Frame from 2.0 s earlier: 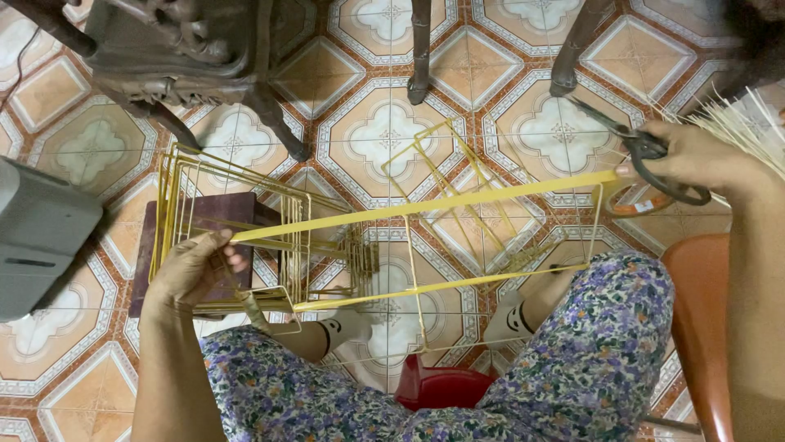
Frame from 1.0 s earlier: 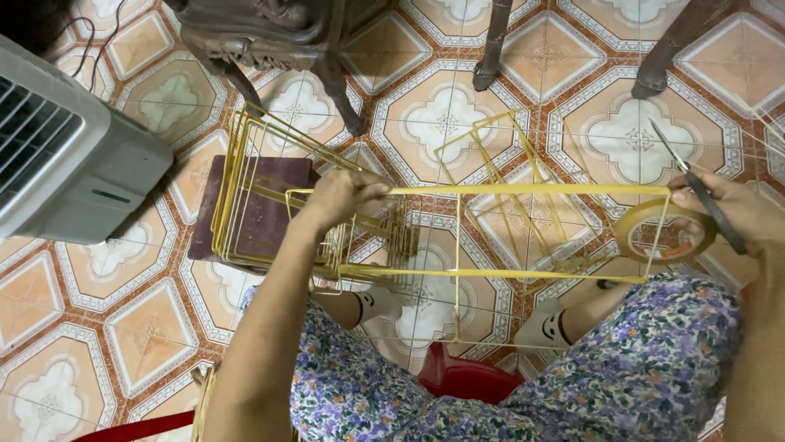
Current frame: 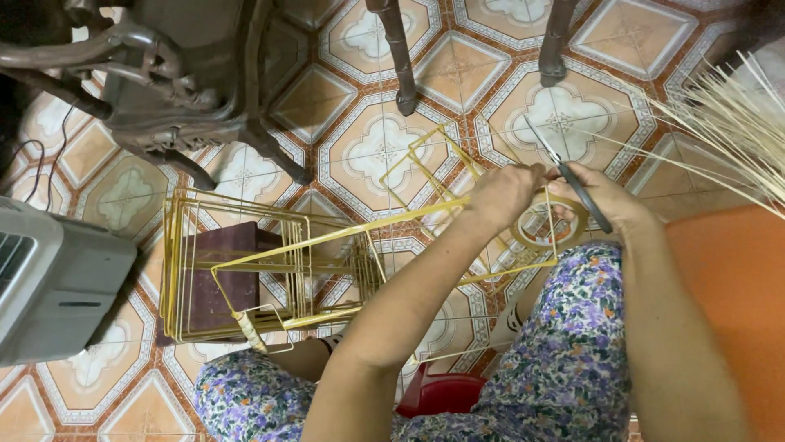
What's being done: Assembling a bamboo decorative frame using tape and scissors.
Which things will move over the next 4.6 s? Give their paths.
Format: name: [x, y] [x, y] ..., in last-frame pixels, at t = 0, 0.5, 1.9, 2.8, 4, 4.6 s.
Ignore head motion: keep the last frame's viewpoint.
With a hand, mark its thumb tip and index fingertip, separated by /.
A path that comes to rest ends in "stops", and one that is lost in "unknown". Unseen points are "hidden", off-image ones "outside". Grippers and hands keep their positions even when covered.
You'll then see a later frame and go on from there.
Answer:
black scissors: [568, 174] [575, 133] [713, 208] [679, 227] [591, 254] [314, 273]
roll of yellow tape: [548, 222] [494, 174] [641, 264] [596, 270] [561, 245] [275, 333]
rectangular stick frame with handle: [392, 273] [366, 271] [381, 362] [384, 356] [388, 331] [301, 413]
left hand: [541, 184]/[537, 177] [480, 132]/[481, 150] [271, 345]/[276, 344] [338, 326]/[335, 325] [533, 313]/[525, 297] [142, 343]/[167, 342]
right hand: [547, 186]/[543, 180] [555, 150]/[539, 130] [705, 249]/[704, 213] [635, 263]/[637, 236] [574, 281]/[568, 257] [297, 302]/[300, 278]

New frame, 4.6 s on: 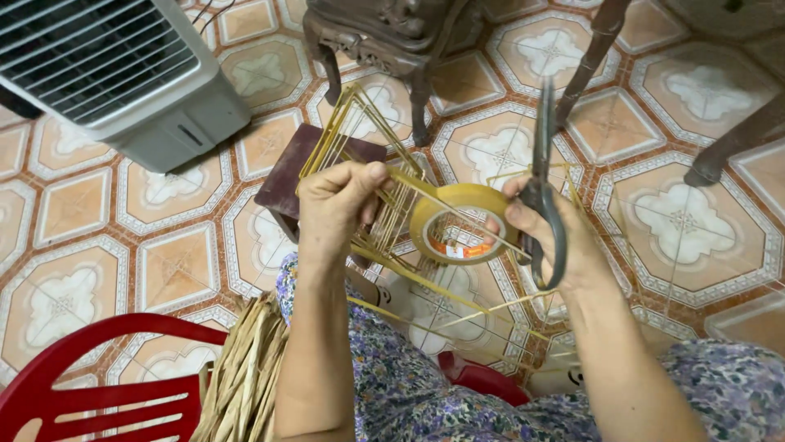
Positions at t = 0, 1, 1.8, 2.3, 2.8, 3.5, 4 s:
black scissors: [540, 190] [461, 197] outside [716, 282] [699, 277] [688, 272] [691, 270]
roll of yellow tape: [462, 225] [419, 228] [761, 329] hidden hidden hidden [665, 272]
rectangular stick frame with handle: [472, 295] [479, 286] [497, 293] [494, 287] [491, 286] [483, 282] [477, 270]
left hand: [379, 167]/[386, 180] [343, 194]/[352, 206] [337, 210]/[340, 217] [325, 204]/[328, 214] [348, 206]/[353, 204] [572, 263]/[570, 261] [671, 280]/[660, 278]
right hand: [514, 205]/[510, 191] [438, 208]/[438, 203] [753, 323]/[759, 308] [694, 305]/[713, 279] [681, 299]/[689, 283] [670, 294]/[686, 286] [668, 289]/[672, 279]

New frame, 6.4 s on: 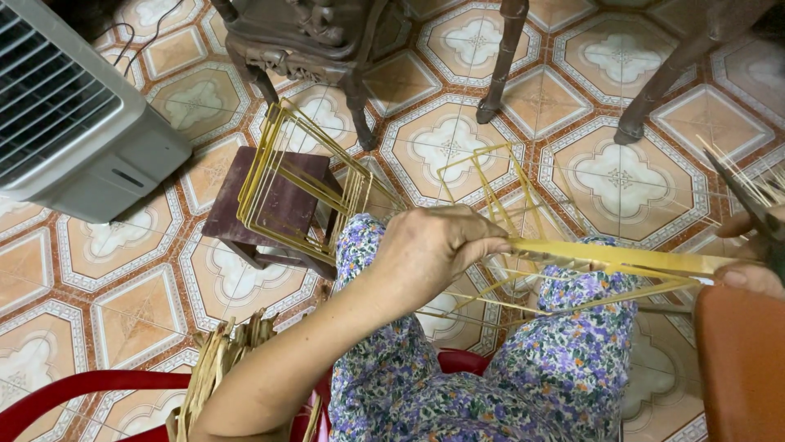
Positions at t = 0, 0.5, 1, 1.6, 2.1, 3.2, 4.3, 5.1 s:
black scissors: hidden hidden hidden outside hidden [627, 300] [702, 175] [619, 230]
roll of yellow tape: hidden hidden [723, 182] [704, 182] [677, 164] [661, 91] [261, 215] [263, 211]
rectangular stick frame with handle: [540, 285] [535, 287] [525, 293] [525, 293] [525, 293] [525, 293] [598, 200] [531, 228]
left hand: [506, 250]/[498, 243] [508, 252]/[486, 239] [580, 232]/[624, 174] [570, 244]/[635, 198] [585, 231]/[623, 195] [572, 184]/[594, 145] [297, 230]/[288, 223] [296, 231]/[289, 225]

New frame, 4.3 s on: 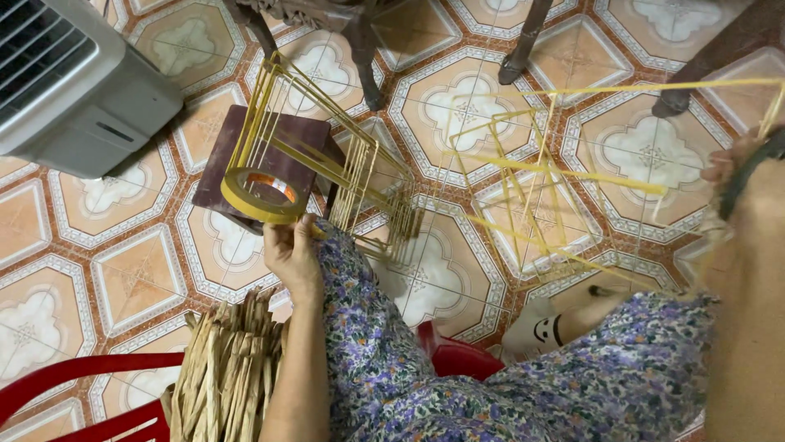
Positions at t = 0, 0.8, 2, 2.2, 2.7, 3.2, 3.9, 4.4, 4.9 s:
black scissors: [751, 166] [639, 213] [432, 181] [484, 170] [606, 171] [527, 204] [538, 306] [514, 250] [486, 187]
roll of yellow tape: [264, 196] [266, 190] [241, 207] [222, 219] [238, 218] [273, 175] [293, 163] [291, 158] [268, 169]
rectangular stick frame with handle: [626, 184] [545, 205] [515, 192] stops
rectangular stick frame with handle: hidden hidden [397, 170] [495, 182] [561, 206] [508, 228] [507, 244] [508, 235] [493, 209]
left hand: [304, 214]/[293, 206] [303, 213]/[295, 206] [284, 222]/[277, 218] [267, 231]/[257, 227] [278, 229]/[269, 225] [303, 194]/[291, 187] [320, 179]/[300, 160] [322, 170]/[303, 155] [295, 172]/[275, 159]
right hand: [733, 144]/[740, 138] [645, 210]/[634, 205] [417, 186]/[427, 177] [466, 165]/[477, 160] [561, 177]/[564, 164] [510, 206]/[509, 211] [511, 293]/[513, 289] unknown

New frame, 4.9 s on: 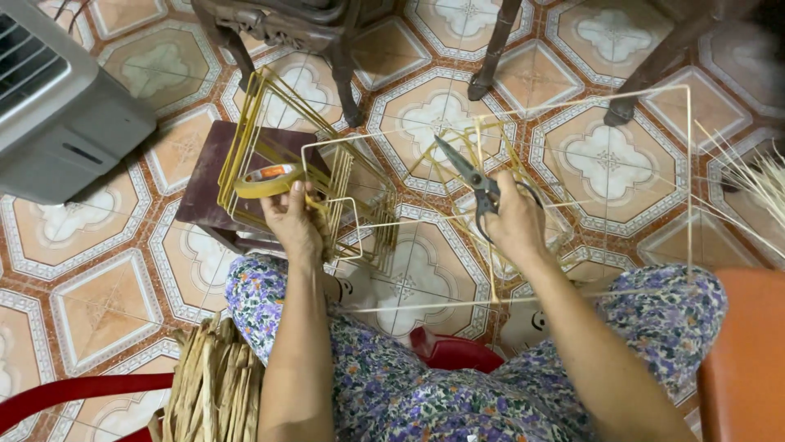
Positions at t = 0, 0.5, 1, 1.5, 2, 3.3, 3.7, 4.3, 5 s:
black scissors: [483, 188] [462, 212] [471, 208] [514, 181] [509, 189] [559, 201] [687, 219] [650, 216] [632, 212]
roll of yellow tape: [271, 180] [260, 202] [277, 187] [423, 200] [450, 213] [515, 233] [667, 244] hidden hidden
rectangular stick frame with handle: [491, 209] [468, 229] [468, 227] [477, 230] [477, 230] [480, 232] [469, 227] [470, 225] [465, 222]
left hand: [298, 182]/[278, 170] [286, 195]/[271, 190] [308, 187]/[288, 179] [427, 255]/[438, 202] [384, 236]/[385, 212] [365, 233]/[359, 223] [356, 225]/[350, 218] [355, 217]/[348, 214] [359, 208]/[347, 207]
right hand: [491, 213]/[493, 196] [467, 224]/[474, 204] [470, 225]/[479, 206] [488, 193]/[487, 179] [484, 202]/[477, 181] [537, 217]/[526, 202] [659, 241]/[680, 227] [629, 236]/[654, 218] [617, 230]/[645, 212]

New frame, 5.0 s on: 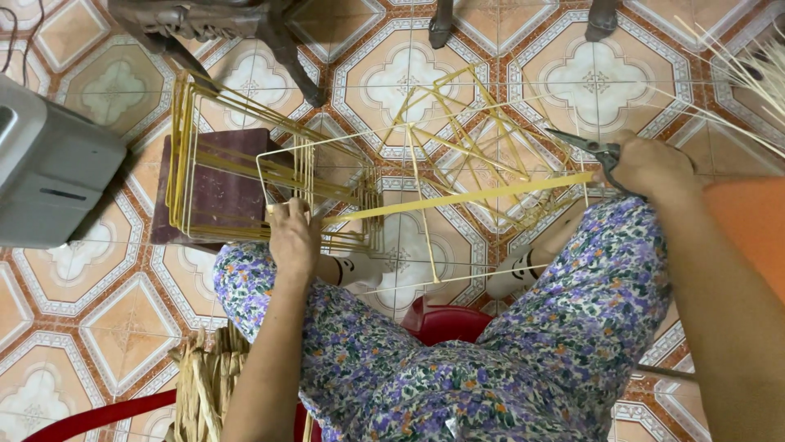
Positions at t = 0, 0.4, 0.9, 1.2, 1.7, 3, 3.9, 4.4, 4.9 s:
black scissors: [605, 153] [598, 147] [581, 150] [576, 156] [606, 156] [635, 227] [597, 168] [601, 104] [301, 115]
roll of yellow tape: hidden hidden hidden hidden [585, 178] [631, 184] [548, 48] [274, 161] [282, 165]
rectangular stick frame with handle: [424, 203] [428, 196] [423, 199] [408, 207] [399, 212] [407, 220] [418, 217] [444, 209] [415, 226]
left hand: [318, 209]/[305, 211] [413, 209]/[416, 200] [458, 179]/[477, 167] [529, 185]/[539, 172] [568, 167]/[579, 156] [610, 179]/[611, 181] [527, 116]/[528, 86] [294, 205]/[284, 190] [282, 216]/[273, 200]
right hand: [591, 176]/[620, 150] [588, 170]/[617, 143] [595, 167]/[597, 144] [582, 171]/[586, 152] [594, 181]/[595, 162] [622, 200]/[616, 235] [581, 181]/[595, 168] [581, 139]/[609, 112] [288, 150]/[282, 122]

